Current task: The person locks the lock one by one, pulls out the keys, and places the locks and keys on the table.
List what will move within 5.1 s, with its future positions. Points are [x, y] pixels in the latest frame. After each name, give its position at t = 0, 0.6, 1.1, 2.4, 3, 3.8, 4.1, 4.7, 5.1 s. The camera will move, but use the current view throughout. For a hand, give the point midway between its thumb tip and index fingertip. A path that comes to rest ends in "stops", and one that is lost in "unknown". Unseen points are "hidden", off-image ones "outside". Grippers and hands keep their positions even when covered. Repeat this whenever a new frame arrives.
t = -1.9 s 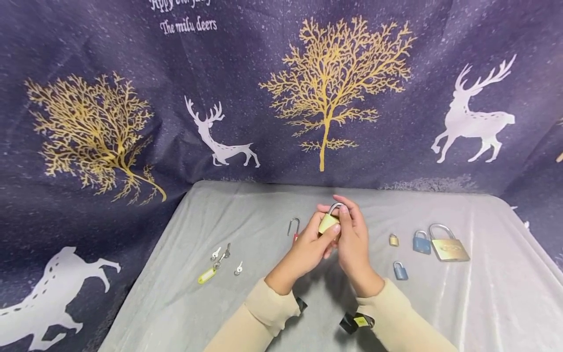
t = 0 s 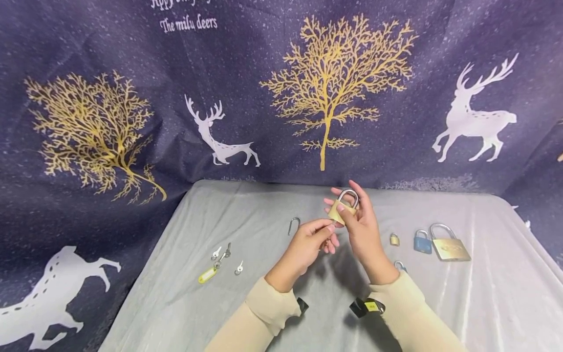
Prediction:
medium brass padlock: [343, 209] [347, 207] [356, 205] [401, 223] [416, 243] [426, 257] [428, 264] [433, 274] [431, 276]
bunch of metal keys: [333, 226] [335, 226] [319, 218] [257, 220] [250, 235] [254, 226] [252, 232] [247, 245] [247, 245]
red padlock: [295, 227] [295, 227] [295, 227] [295, 227] [295, 227] [295, 227] [295, 227] [299, 241] [300, 241]
left hand: [338, 228] [337, 227] [320, 221] [256, 224] [249, 238] [258, 227] [269, 229] [293, 236] [299, 238]
right hand: [344, 193] [349, 191] [357, 189] [399, 209] [410, 228] [423, 243] [422, 253] [428, 260] [427, 264]

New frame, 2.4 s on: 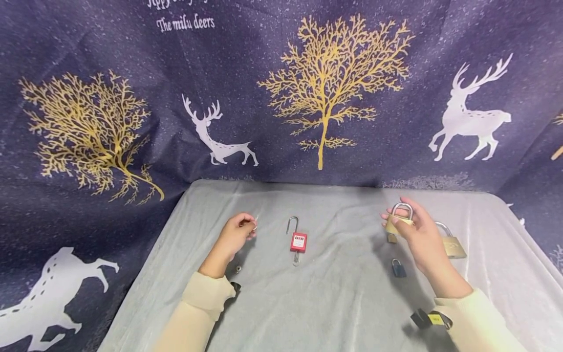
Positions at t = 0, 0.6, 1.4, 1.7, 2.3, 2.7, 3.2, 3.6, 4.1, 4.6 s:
medium brass padlock: [398, 222] [413, 241] [423, 255] [424, 262] [429, 272] stops
bunch of metal keys: [255, 220] [249, 235] [252, 226] [250, 232] [246, 245] stops
red padlock: [299, 240] [299, 240] [299, 240] [299, 240] [296, 241] [299, 240] [300, 239] [302, 239] [307, 236] [327, 236]
single silver key: [296, 259] [296, 259] [296, 259] [296, 259] [296, 259] [296, 259] [296, 259] [297, 257] [299, 255] [313, 255]
left hand: [254, 224] [248, 237] [257, 227] [267, 229] [291, 235] [297, 238] [300, 239] [302, 238] [307, 235] [324, 235]
right hand: [396, 208] [407, 227] [419, 241] [419, 251] [425, 258] [423, 261] [422, 261] [424, 262] [420, 249] [369, 221]

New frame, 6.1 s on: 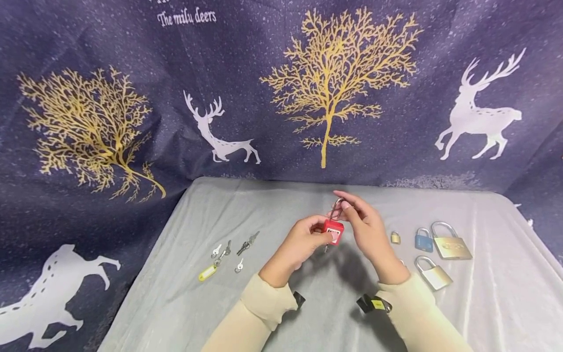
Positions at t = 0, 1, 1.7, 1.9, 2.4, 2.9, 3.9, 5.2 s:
red padlock: [333, 229] [330, 223] [336, 215] [340, 211] stops
single silver key: [326, 248] [324, 245] [328, 235] [332, 230] stops
left hand: [334, 232] [326, 218] [323, 214] [328, 222] [335, 230] [338, 232] [339, 230] [342, 234]
right hand: [339, 198] [333, 202] [341, 197] [347, 194] stops

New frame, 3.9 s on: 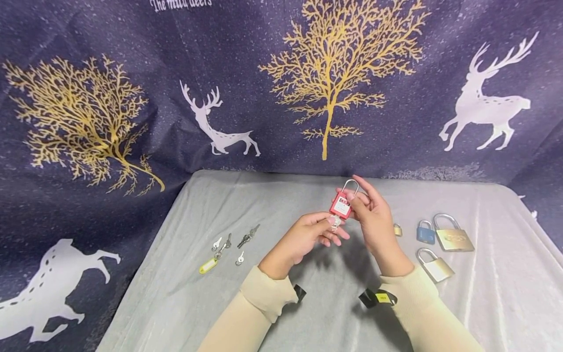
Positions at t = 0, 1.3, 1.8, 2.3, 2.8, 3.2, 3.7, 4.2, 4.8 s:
red padlock: [343, 202] [344, 202] [351, 199] [354, 197] [365, 193] [379, 193] [391, 195] [398, 196] [400, 203]
single silver key: [335, 223] [337, 222] [341, 222] [331, 214] [313, 200] [288, 192] [262, 197] [250, 209] [248, 212]
left hand: [341, 223] [343, 227] [346, 223] [334, 221] [315, 208] [289, 200] [260, 200] [245, 212] [242, 217]
right hand: [350, 185] [352, 184] [358, 181] [362, 179] [371, 178] [384, 178] [397, 183] [406, 186] [401, 195]

